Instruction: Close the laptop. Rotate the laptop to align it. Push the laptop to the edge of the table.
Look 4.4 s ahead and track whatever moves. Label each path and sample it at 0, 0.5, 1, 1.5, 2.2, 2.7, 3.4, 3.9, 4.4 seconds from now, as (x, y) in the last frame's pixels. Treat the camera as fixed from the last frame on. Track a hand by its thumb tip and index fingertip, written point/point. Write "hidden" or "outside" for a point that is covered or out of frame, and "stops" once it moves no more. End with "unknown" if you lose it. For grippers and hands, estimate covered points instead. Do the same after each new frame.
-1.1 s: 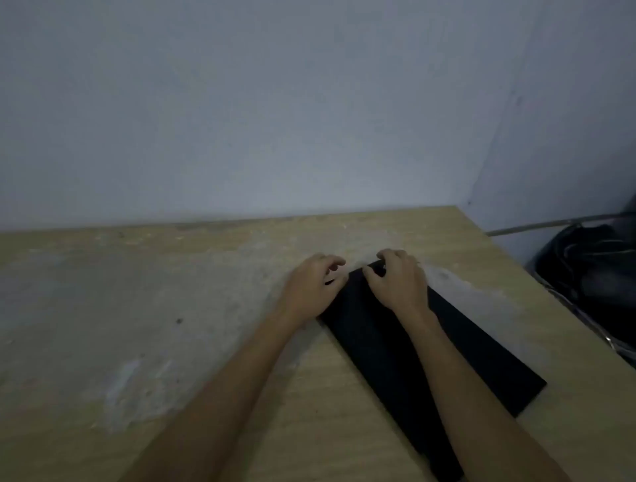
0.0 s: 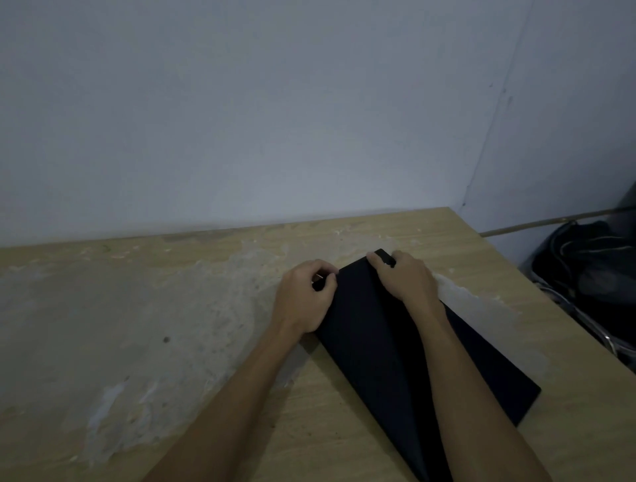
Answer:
black ThinkPad laptop: (409, 353) (370, 321) (299, 304) (249, 314) (266, 278) (237, 270) (240, 280) (244, 251) (233, 244)
left hand: (329, 273)/(338, 274) (297, 225)/(295, 221) (237, 216)/(245, 221) (234, 198)/(243, 209) (236, 188)/(245, 218) (218, 179)/(194, 223) (237, 181)/(204, 199) (145, 217)/(173, 227) (136, 217)/(163, 227)
right hand: (372, 253)/(391, 274) (368, 203)/(377, 231) (319, 184)/(329, 209) (251, 192)/(286, 213) (320, 131)/(328, 183) (312, 136)/(317, 167) (283, 153)/(303, 203) (310, 128)/(320, 183) (317, 180)/(339, 170)

